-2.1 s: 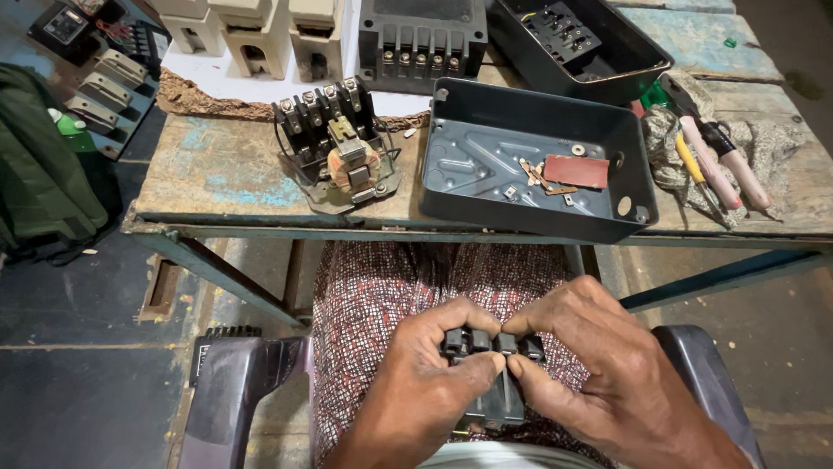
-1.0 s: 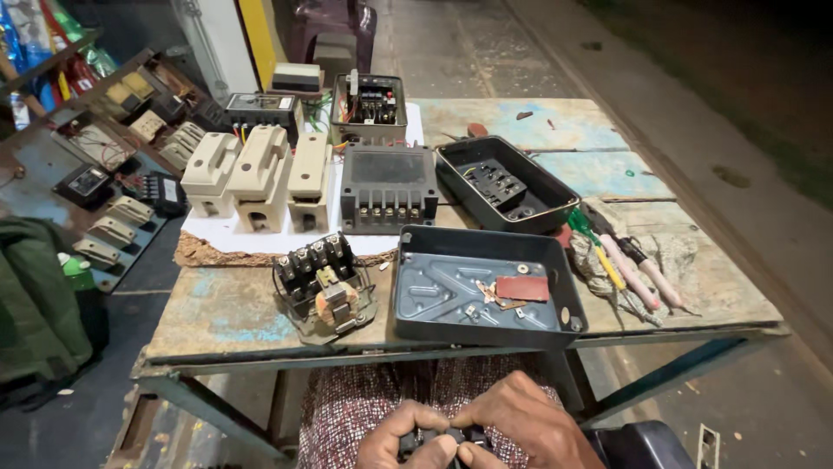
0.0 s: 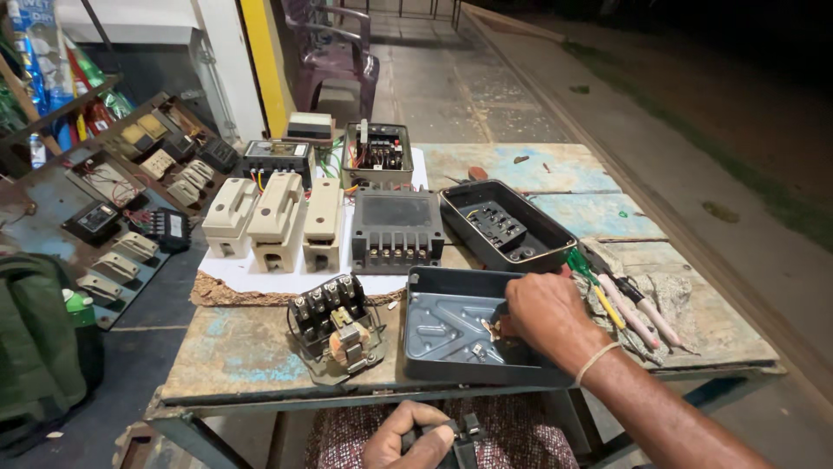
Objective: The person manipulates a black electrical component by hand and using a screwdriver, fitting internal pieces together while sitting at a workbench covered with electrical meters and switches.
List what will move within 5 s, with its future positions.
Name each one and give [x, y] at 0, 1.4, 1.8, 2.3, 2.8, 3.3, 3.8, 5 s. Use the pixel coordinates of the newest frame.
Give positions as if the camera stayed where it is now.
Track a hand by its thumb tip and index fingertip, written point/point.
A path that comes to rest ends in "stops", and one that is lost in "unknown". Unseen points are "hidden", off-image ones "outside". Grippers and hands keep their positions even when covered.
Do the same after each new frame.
black plastic contact carrier: [456, 444] outside outside outside outside stops
small copper contact strip: hidden [479, 449] outside hidden hidden hidden hidden hidden
left hand: [444, 433]/[444, 430] outside outside outside outside outside outside outside
right hand: [514, 315]/[526, 309] [495, 464]/[486, 445] outside/[474, 467] outside outside outside outside outside

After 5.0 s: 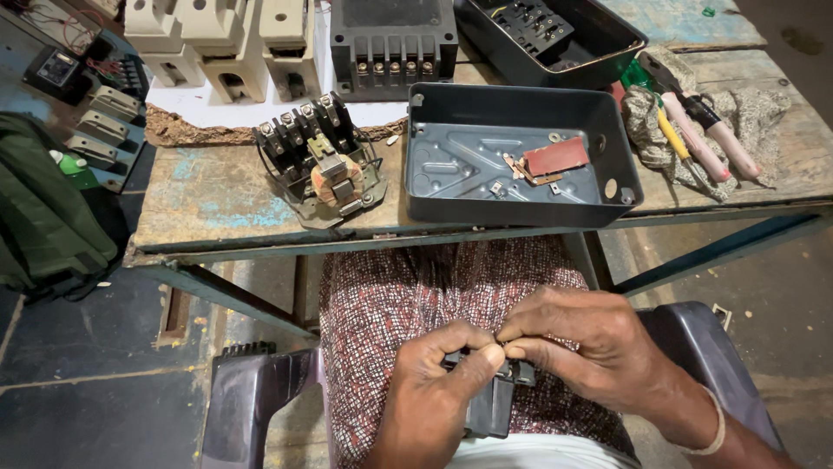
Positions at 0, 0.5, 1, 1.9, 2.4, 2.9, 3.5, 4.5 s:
black plastic contact carrier: [491, 390] [492, 392] [492, 399] [488, 401] [478, 381] [451, 394] stops
left hand: [498, 357]/[506, 364] [504, 360]/[509, 365] [504, 369]/[511, 374] [500, 369]/[507, 379] [486, 346]/[490, 356] [421, 369]/[431, 357] [442, 392]/[435, 357] [439, 387]/[436, 364]
right hand: [515, 351]/[504, 333] [519, 355]/[508, 338] [524, 367]/[504, 345] [523, 371]/[503, 350] [537, 348]/[528, 332] [475, 384]/[472, 369] [464, 378]/[459, 371] [461, 375]/[457, 365]

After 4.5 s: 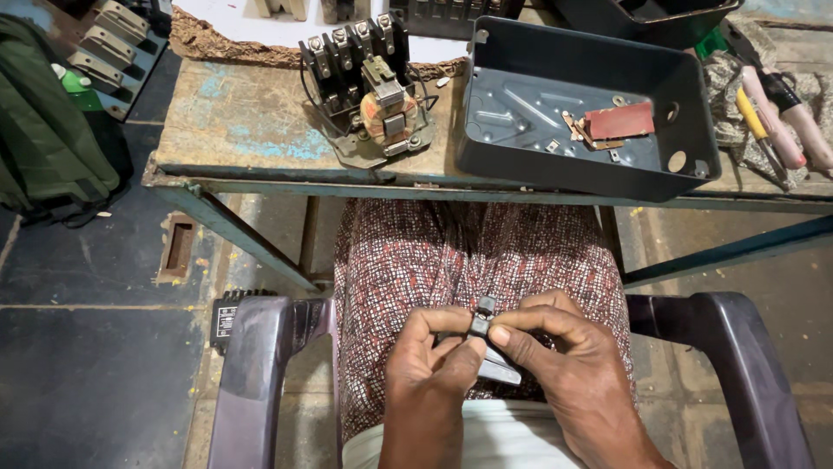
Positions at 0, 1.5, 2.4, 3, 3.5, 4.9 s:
left hand: [478, 347]/[474, 324] [473, 348]/[469, 325] [473, 348]/[467, 322] [453, 337]/[457, 319] [458, 344]/[461, 323] [460, 346]/[463, 330]
right hand: [498, 338]/[493, 327] [496, 343]/[491, 324] [509, 338]/[504, 319] [524, 328]/[517, 294] [520, 334]/[505, 306] [496, 349]/[491, 326]

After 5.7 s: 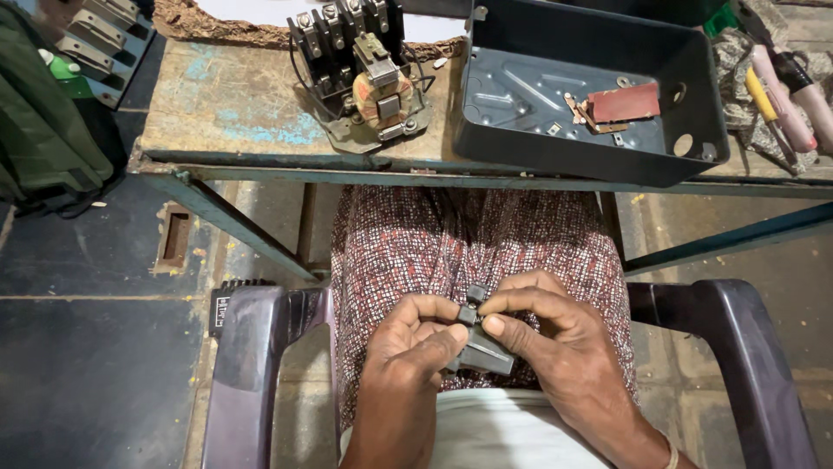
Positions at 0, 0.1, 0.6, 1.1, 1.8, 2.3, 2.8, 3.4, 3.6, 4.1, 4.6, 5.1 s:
black plastic contact carrier: [478, 339] [478, 339] [478, 340] [479, 343] [477, 342] [478, 341] [481, 343] [484, 345] [490, 346] stops
left hand: [458, 331]/[458, 312] [459, 331]/[459, 312] [458, 331]/[460, 315] [461, 336]/[464, 317] [460, 333]/[463, 315] [459, 332]/[462, 314] [465, 336]/[470, 317] [467, 338]/[472, 320] [473, 338]/[478, 320] stops
right hand: [487, 328]/[483, 315] [488, 328]/[483, 317] [484, 330]/[482, 319] [486, 329]/[485, 322] [488, 327]/[482, 325] [499, 330]/[493, 316] [498, 332]/[489, 325] [495, 332]/[491, 329] [503, 331]/[495, 326] [506, 331]/[496, 326] [502, 335]/[502, 337] [503, 330]/[495, 321]

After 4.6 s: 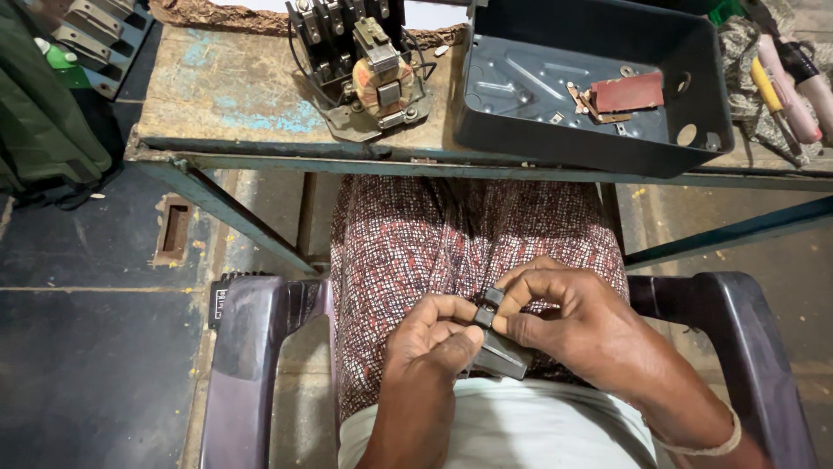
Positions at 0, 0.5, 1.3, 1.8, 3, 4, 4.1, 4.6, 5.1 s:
small copper contact strip: hidden hidden hidden [506, 308] [482, 322] [480, 323] [482, 322] hidden hidden
left hand: [478, 335]/[483, 316] [476, 334]/[478, 315] [469, 332]/[473, 316] [483, 340]/[480, 330] [471, 329]/[476, 319] [468, 330]/[474, 320] [466, 331]/[472, 321] [460, 326]/[467, 319] [478, 340]/[478, 331]
right hand: [503, 329]/[503, 331] [504, 324]/[496, 315] [524, 317]/[527, 316] [527, 319]/[515, 303] [495, 338]/[490, 287] [496, 336]/[494, 283] [499, 336]/[494, 285] [497, 332]/[493, 305] [499, 339]/[497, 325]

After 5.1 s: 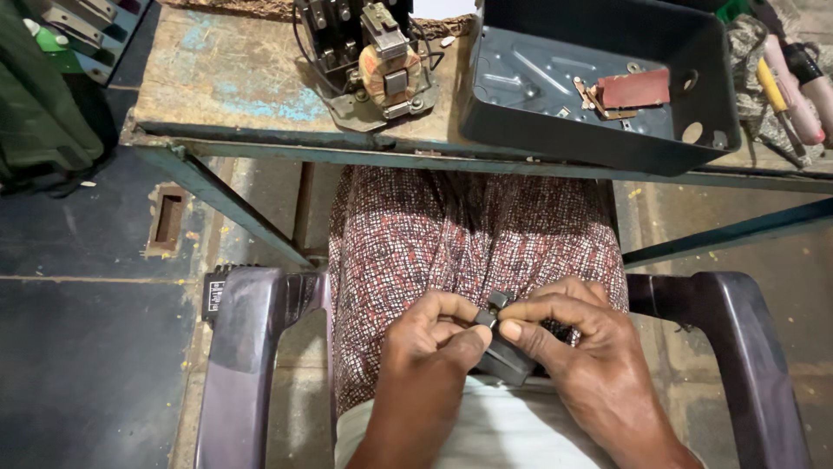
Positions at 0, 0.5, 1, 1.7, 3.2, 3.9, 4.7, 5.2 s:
black plastic contact carrier: [498, 345] [519, 344] [522, 347] [517, 350] [518, 335] stops
left hand: [483, 335]/[483, 325] [515, 344]/[499, 329] [515, 347]/[501, 330] [513, 349]/[506, 343] [518, 338]/[509, 328] stops
right hand: [504, 333]/[502, 319] [530, 332]/[525, 325] [536, 332]/[530, 325] [527, 338]/[522, 325] [523, 327]/[519, 310] [533, 329]/[534, 311] stops

